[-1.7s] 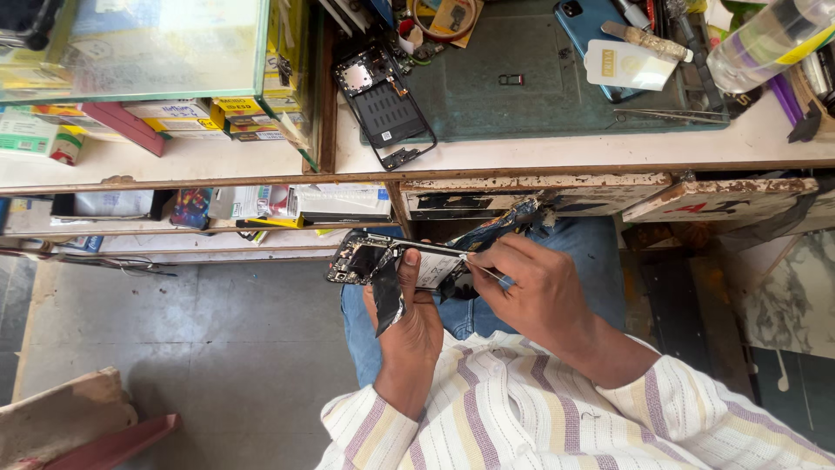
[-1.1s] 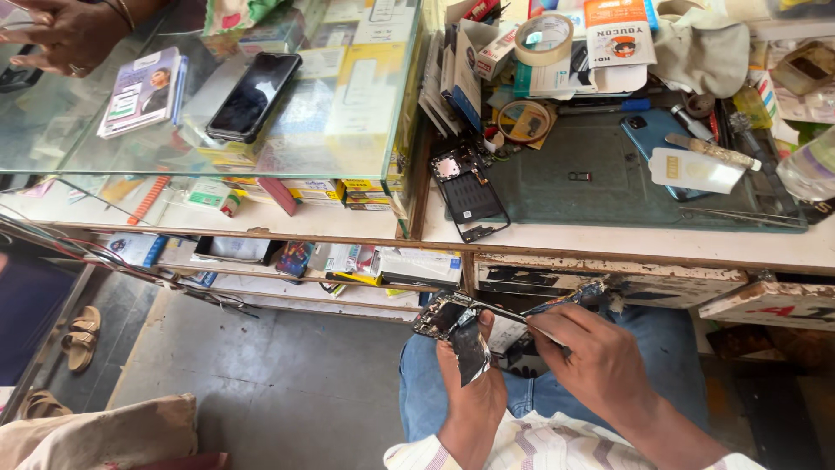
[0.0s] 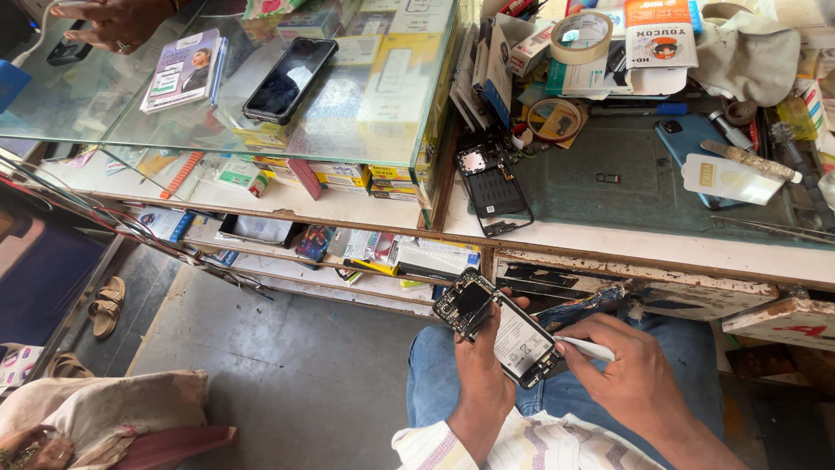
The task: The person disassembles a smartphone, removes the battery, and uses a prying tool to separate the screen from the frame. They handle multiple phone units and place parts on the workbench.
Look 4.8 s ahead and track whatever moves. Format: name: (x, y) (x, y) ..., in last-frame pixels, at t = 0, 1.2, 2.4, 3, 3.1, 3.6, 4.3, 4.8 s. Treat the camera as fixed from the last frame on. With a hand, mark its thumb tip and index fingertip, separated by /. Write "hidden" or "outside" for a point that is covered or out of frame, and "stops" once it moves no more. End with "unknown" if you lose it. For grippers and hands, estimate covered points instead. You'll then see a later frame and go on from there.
opened smartphone body: (500, 329) (488, 330) (489, 335) (491, 340) (494, 342) (494, 343) (489, 338) (517, 347)
white-labelled phone battery: (518, 343) (507, 344) (512, 347) (514, 353) (516, 355) (514, 357) (506, 351) (530, 362)
white plastic prying card: (587, 347) (588, 353) (574, 362) (568, 363) (569, 363) (577, 359) (590, 332) (599, 340)
left hand: (494, 308)/(499, 293) (466, 314)/(494, 294) (474, 323)/(497, 301) (476, 324)/(504, 306) (477, 328)/(505, 309) (472, 327)/(505, 311) (449, 316)/(497, 303) (471, 312)/(532, 299)
right hand: (563, 348)/(561, 335) (563, 348)/(563, 337) (558, 354)/(561, 349) (554, 357)/(553, 347) (551, 356)/(554, 349) (557, 363)/(559, 358) (590, 353)/(592, 322) (595, 345)/(588, 327)

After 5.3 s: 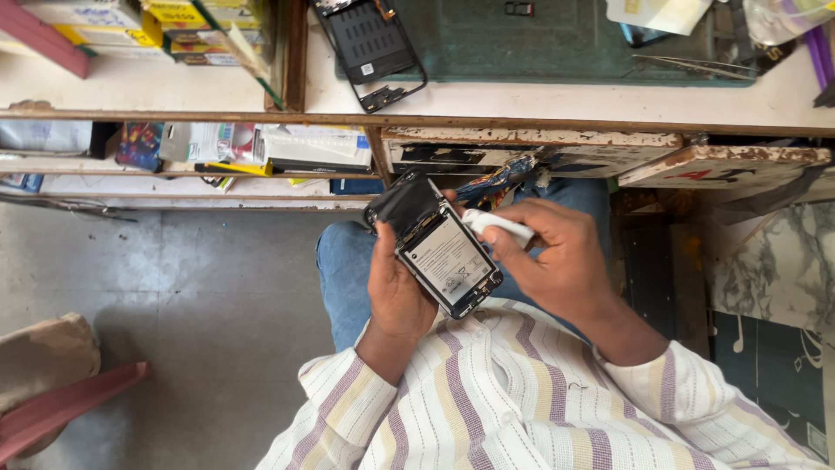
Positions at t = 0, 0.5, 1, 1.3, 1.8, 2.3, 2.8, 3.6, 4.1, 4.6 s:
opened smartphone body: (432, 244) (435, 248) (443, 256) (441, 268) (459, 270) (466, 276) (479, 278) (498, 289) (508, 287) (512, 289)
white-labelled phone battery: (446, 260) (450, 266) (460, 275) (459, 289) (470, 294) (477, 298) (489, 298) (505, 314) (511, 311) (515, 312)
white plastic prying card: (498, 227) (492, 233) (495, 236) (499, 247) (521, 254) (527, 254) (544, 261) (545, 296) (552, 294) (563, 289)
left hand: (376, 223)/(432, 193) (373, 249)/(445, 212) (434, 242)/(452, 215) (432, 248)/(453, 227) (443, 252)/(473, 234) (450, 252)/(489, 247) (469, 261)/(503, 248) (493, 293)/(533, 280) (504, 288)/(537, 273) (511, 273)/(536, 267)
right hand: (488, 235)/(488, 220) (482, 236)/(483, 216) (478, 232)/(484, 223) (479, 247)/(476, 241) (517, 260)/(510, 254) (521, 261)/(520, 258) (541, 270)/(537, 255) (553, 288)/(548, 285) (563, 294)/(554, 285) (590, 278)/(559, 278)

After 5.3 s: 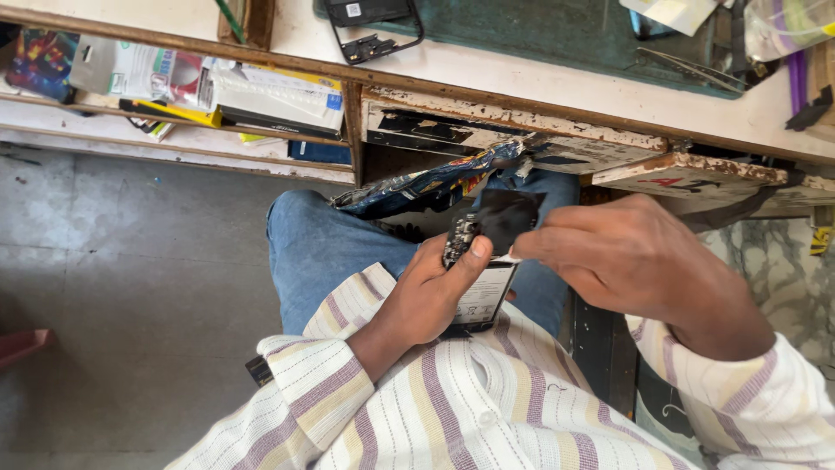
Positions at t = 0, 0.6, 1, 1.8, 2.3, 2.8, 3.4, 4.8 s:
opened smartphone body: (483, 265) (476, 275) (475, 263) (471, 262) (471, 263) (467, 255) (461, 265) (466, 270)
white-labelled phone battery: (481, 294) (475, 305) (474, 291) (468, 293) (470, 295) (467, 288) (460, 299) (464, 302)
white plastic prying card: (511, 256) (504, 264) (499, 250) (510, 251) (507, 257) (512, 258) (502, 263) (516, 287)
left hand: (489, 238)/(506, 260) (478, 248)/(499, 263) (468, 236)/(498, 253) (466, 235)/(497, 255) (468, 240)/(490, 251) (460, 231)/(490, 254) (452, 240)/(465, 270) (458, 248)/(461, 281)
right hand: (549, 255)/(524, 246) (527, 259)/(490, 259) (517, 250)/(503, 236) (518, 258)/(520, 268) (513, 264)/(518, 279) (523, 256)/(526, 265) (500, 273)/(517, 281) (515, 293)/(532, 293)

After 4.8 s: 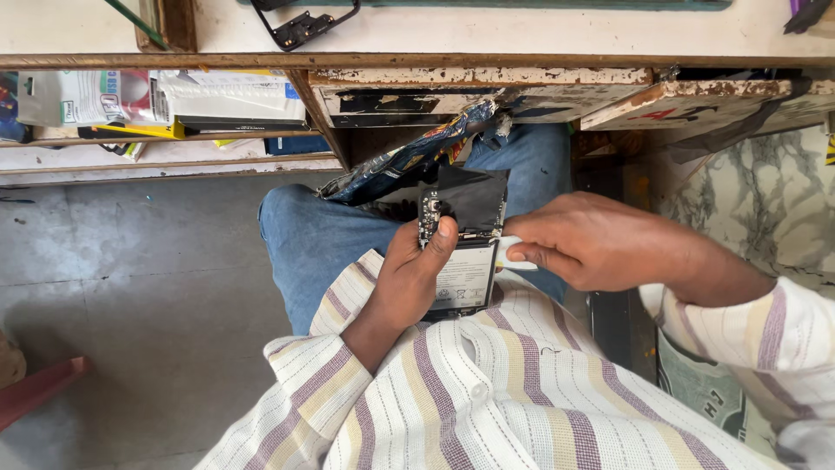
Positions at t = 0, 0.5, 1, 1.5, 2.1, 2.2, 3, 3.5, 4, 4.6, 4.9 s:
opened smartphone body: (461, 244) (446, 237) (455, 240) (444, 241) (441, 239) (437, 235) (441, 230) (437, 226) (437, 229) (432, 226) (432, 223)
white-labelled phone battery: (463, 277) (454, 270) (459, 272) (452, 272) (448, 270) (447, 267) (451, 262) (447, 258) (449, 263) (444, 259) (445, 256)
white plastic prying card: (514, 253) (496, 248) (510, 252) (490, 256) (492, 262) (488, 261) (497, 257) (489, 239) (491, 242) (491, 263) (492, 253)
left hand: (448, 223)/(458, 255) (431, 213)/(451, 239) (441, 215)/(453, 246) (426, 216)/(453, 237) (422, 214)/(460, 222) (416, 205)/(452, 215) (423, 210)/(460, 211) (415, 204)/(451, 213) (418, 209)/(454, 213) (406, 203)/(452, 202) (411, 199)/(464, 189)
right hand: (513, 259)/(531, 257) (488, 252)/(500, 252) (509, 256)/(529, 257) (485, 268)/(505, 273) (487, 270)/(507, 272) (480, 266)/(494, 267) (490, 251)/(491, 255) (489, 249)/(492, 243) (486, 249)/(491, 250) (486, 273)/(488, 273) (489, 261)/(496, 266)

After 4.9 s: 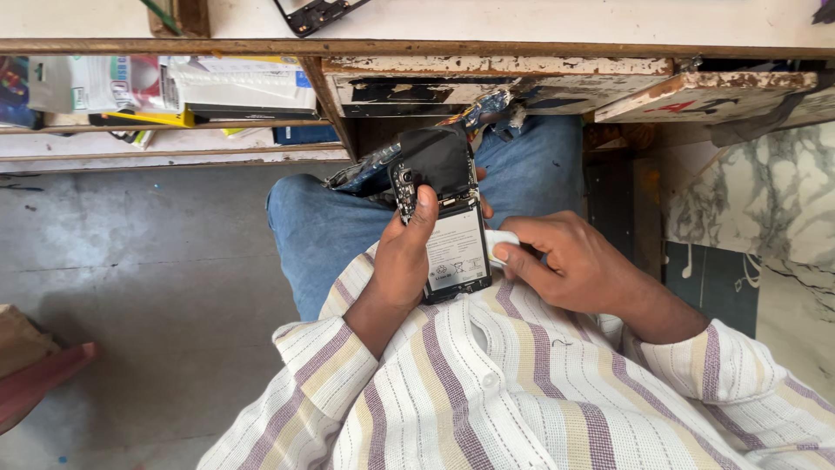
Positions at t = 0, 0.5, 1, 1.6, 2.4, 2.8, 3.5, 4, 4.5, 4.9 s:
opened smartphone body: (442, 214) (431, 224) (421, 235) (437, 244) (407, 215) (405, 217) (399, 208) (392, 209) (385, 203) (376, 205)
white-labelled phone battery: (454, 248) (456, 242) (450, 260) (488, 277) (554, 191) (554, 194) (548, 193) (546, 166) (436, 49) outside
white plastic prying card: (501, 245) (491, 222) (495, 247) (542, 221) (608, 185) (607, 185) (597, 185) (595, 155) (509, 1) outside
left hand: (422, 190)/(474, 181) (440, 237)/(457, 191) (475, 292)/(463, 218) (465, 323)/(466, 213) (321, 197)/(426, 156) (317, 198)/(422, 154) (338, 178)/(414, 149) (364, 194)/(399, 149) (358, 182)/(388, 138) (344, 188)/(376, 139)
right hand: (499, 253)/(505, 259) (486, 244)/(472, 233) (467, 274)/(478, 251) (479, 301)/(475, 276) (559, 200)/(562, 181) (559, 198)/(561, 181) (553, 198)/(555, 181) (549, 175)/(548, 152) (465, 46)/outside outside

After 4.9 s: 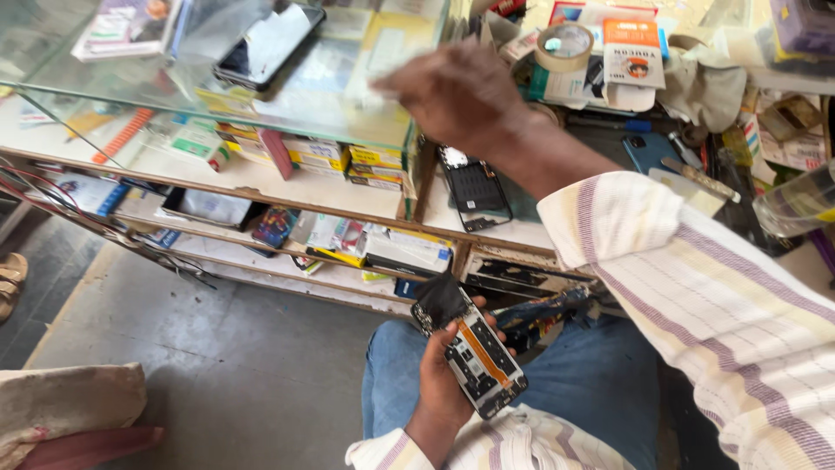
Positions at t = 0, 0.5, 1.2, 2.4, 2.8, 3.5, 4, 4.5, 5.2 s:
opened smartphone body: (470, 349) (471, 347) (474, 353) (512, 343) (520, 363) (511, 358) (501, 355) (497, 351) (492, 345)
white-labelled phone battery: (481, 197) (377, 113) (377, 113) (377, 113) hidden hidden hidden hidden hidden
white plastic prying card: (384, 86) (518, 99) (723, 266) hidden hidden hidden hidden hidden hidden
left hand: (451, 327)/(480, 300) (456, 324)/(484, 301) (459, 331)/(492, 326) (453, 295)/(527, 298) (466, 310)/(527, 319) (464, 311)/(518, 312) (454, 310)/(507, 312) (448, 309)/(505, 314) (445, 310)/(497, 303)
right hand: (386, 97)/(370, 89) (528, 112)/(538, 112) (731, 278)/(739, 261) (544, 323)/(551, 311) (524, 338)/(532, 325) (517, 343)/(523, 329) (516, 337)/(521, 331) (520, 350)/(525, 336) (540, 372)/(537, 364)

